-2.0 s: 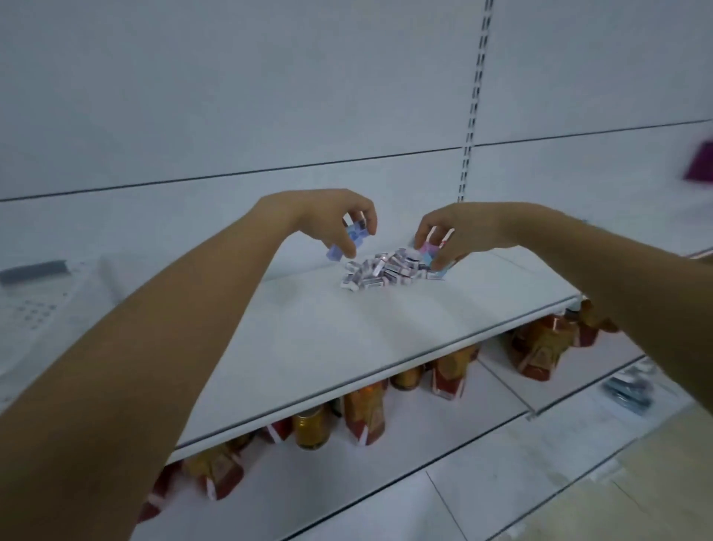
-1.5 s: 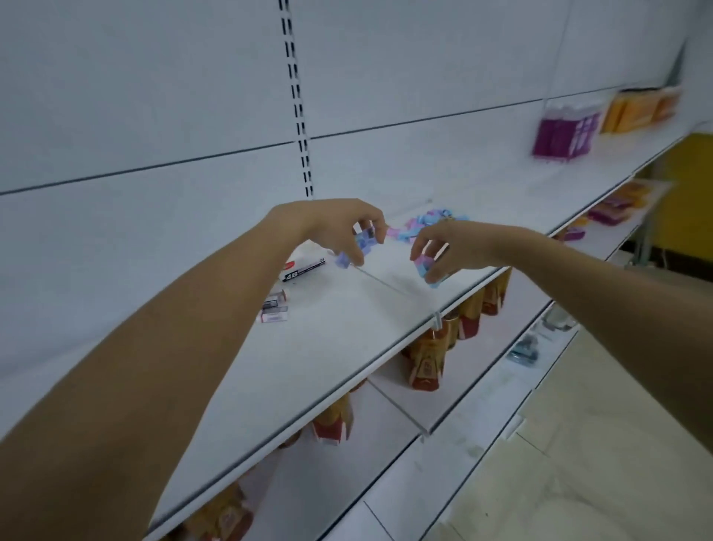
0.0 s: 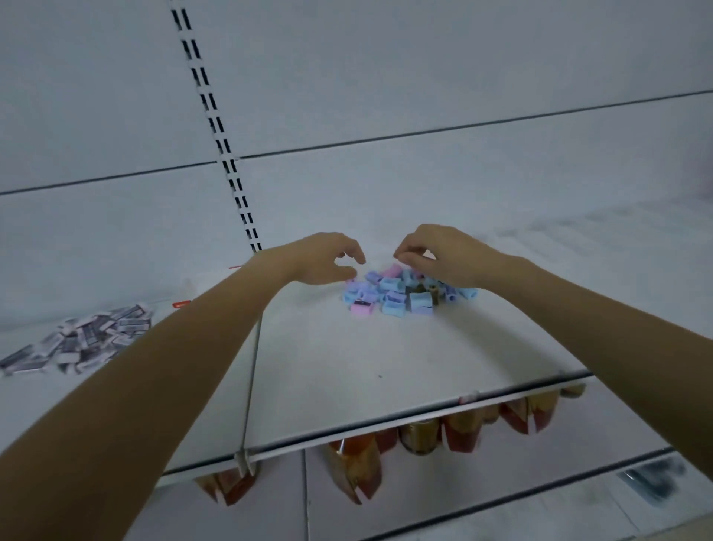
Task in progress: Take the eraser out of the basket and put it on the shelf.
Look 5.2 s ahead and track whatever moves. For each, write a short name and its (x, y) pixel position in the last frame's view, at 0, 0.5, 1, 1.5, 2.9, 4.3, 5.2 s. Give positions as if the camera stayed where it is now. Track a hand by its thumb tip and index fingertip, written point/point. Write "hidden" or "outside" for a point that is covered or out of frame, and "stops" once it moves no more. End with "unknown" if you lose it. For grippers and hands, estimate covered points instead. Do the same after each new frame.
left hand: (356, 269)/(364, 258) (137, 229)/(153, 210) outside outside outside outside outside
right hand: (402, 254)/(395, 257) (181, 300)/(171, 266) outside outside outside outside outside

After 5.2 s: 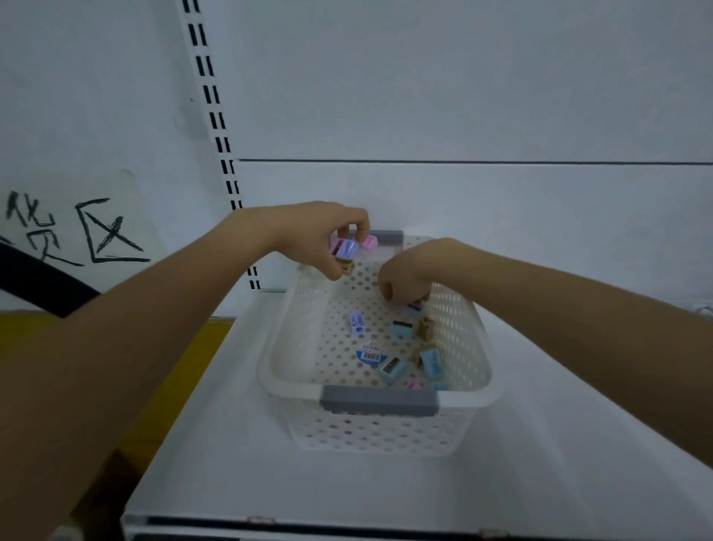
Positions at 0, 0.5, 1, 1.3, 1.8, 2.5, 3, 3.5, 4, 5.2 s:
bunch of purple, pink and brown sharpeners: (349, 250) (348, 246) (348, 247) (347, 248) (365, 222) outside outside outside outside hidden
bunch of blue and brown sharpeners: (418, 338) (418, 338) (408, 344) (406, 342) (408, 259) outside outside outside outside hidden
left hand: (345, 274)/(365, 242) (349, 269)/(363, 238) (349, 271)/(364, 240) (350, 271)/(361, 240) (363, 246)/(376, 214) outside outside outside outside outside
right hand: (403, 298)/(396, 300) (403, 356)/(353, 303) (427, 372)/(375, 326) (423, 367)/(390, 344) (416, 294)/(393, 260) outside outside outside outside outside

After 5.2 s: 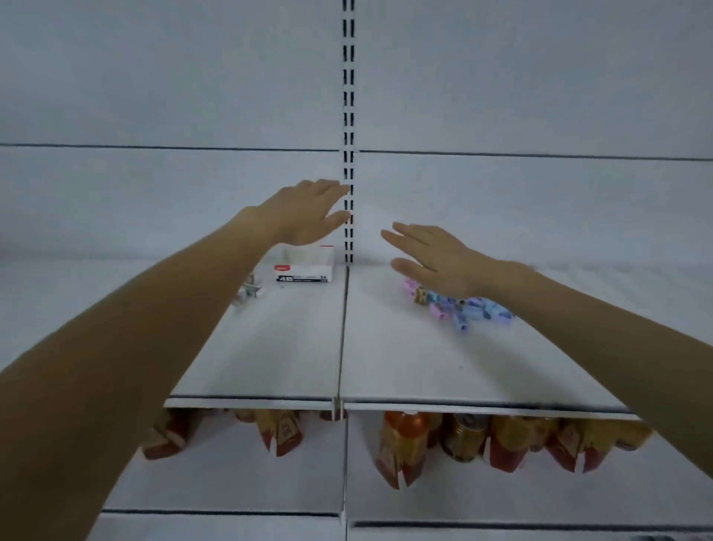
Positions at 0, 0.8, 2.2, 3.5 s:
left hand: (347, 210)/(347, 179) outside outside outside
right hand: (394, 259)/(384, 227) outside outside outside

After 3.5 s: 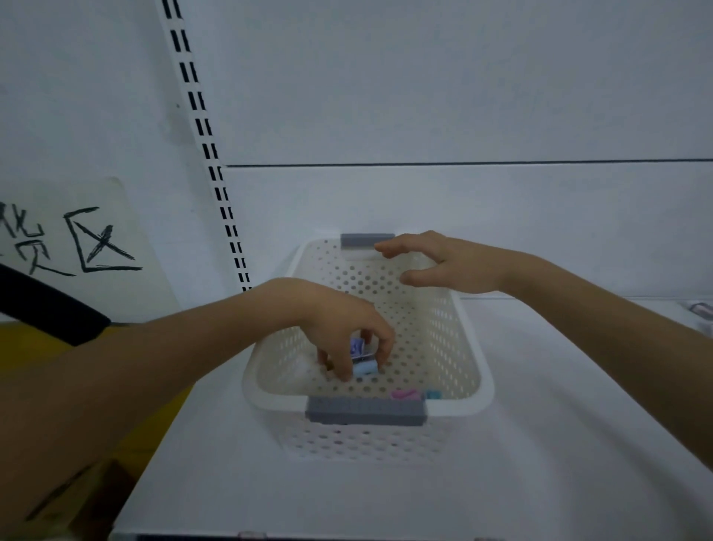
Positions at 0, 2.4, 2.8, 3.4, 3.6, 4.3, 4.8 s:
bunch of purple and light blue sharpeners: (362, 357) (354, 266) (354, 262) (336, 232) (333, 229) (467, 223) outside
bunch of pink, purple and teal sharpeners: (413, 394) (413, 394) (413, 394) (320, 377) (335, 366) (627, 282) outside
left hand: (351, 384)/(380, 370) (357, 285)/(374, 264) (357, 282)/(373, 261) (340, 252)/(355, 232) (336, 248)/(351, 227) (462, 248)/(493, 217) outside
right hand: (398, 276)/(371, 246) (330, 391)/(305, 372) unknown

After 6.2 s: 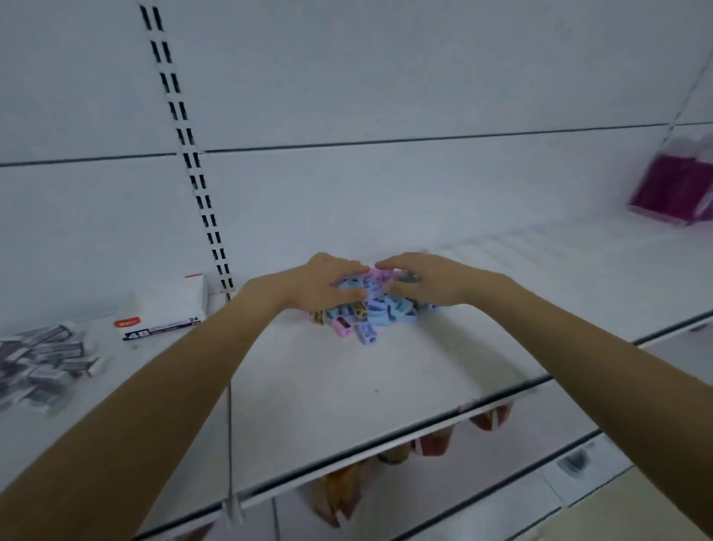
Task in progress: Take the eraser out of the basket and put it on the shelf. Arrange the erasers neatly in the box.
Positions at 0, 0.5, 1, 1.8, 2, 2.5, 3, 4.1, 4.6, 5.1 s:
white eraser in printed sleeve: hidden hidden outside outside outside outside outside (141, 294) (132, 307) (132, 302)
white eraser in printed sleeve: hidden hidden hidden outside outside outside outside (164, 293) (168, 297) (169, 297)
left hand: (367, 290)/(369, 268) (345, 279)/(340, 250) (161, 282)/(173, 262) outside outside outside outside (138, 294)/(160, 294) (123, 302)/(147, 317) (136, 307)/(156, 317)
right hand: (384, 285)/(374, 268) (369, 289)/(365, 264) (262, 288)/(259, 250) outside outside outside outside (174, 294)/(172, 292) (187, 283)/(184, 297) (193, 288)/(191, 303)

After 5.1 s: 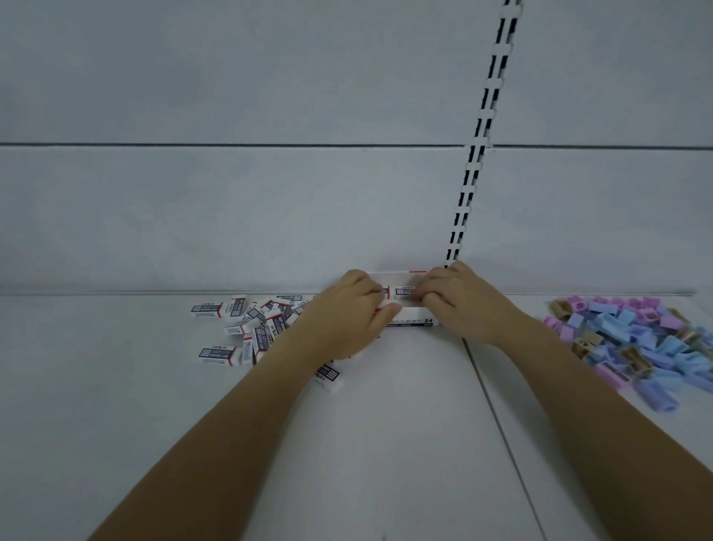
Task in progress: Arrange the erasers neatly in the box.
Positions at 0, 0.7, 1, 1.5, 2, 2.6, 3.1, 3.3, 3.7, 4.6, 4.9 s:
white eraser in printed sleeve: hidden hidden hidden (313, 304) (348, 266) (385, 296) (383, 293) (384, 293) (384, 294) (384, 297) (374, 299)
white eraser in printed sleeve: hidden hidden hidden (331, 321) (412, 264) (405, 291) (411, 298) (415, 296) (419, 297) (405, 299) (406, 301)
left hand: (396, 301)/(380, 306) (394, 274)/(386, 273) (312, 271)/(322, 265) (318, 303)/(314, 285) (340, 267)/(344, 258) (375, 281)/(382, 284) (393, 297)/(366, 318) (386, 295)/(376, 310) (387, 298)/(375, 311) (389, 297)/(380, 307) (353, 268)/(362, 265)
right hand: (427, 287)/(414, 300) (426, 283)/(401, 290) (391, 289)/(375, 284) (332, 319)/(319, 299) (420, 268)/(407, 253) (419, 290)/(410, 291) (414, 290)/(414, 298) (426, 286)/(416, 286) (422, 297)/(413, 298) (402, 306)/(415, 322) (388, 301)/(385, 287)

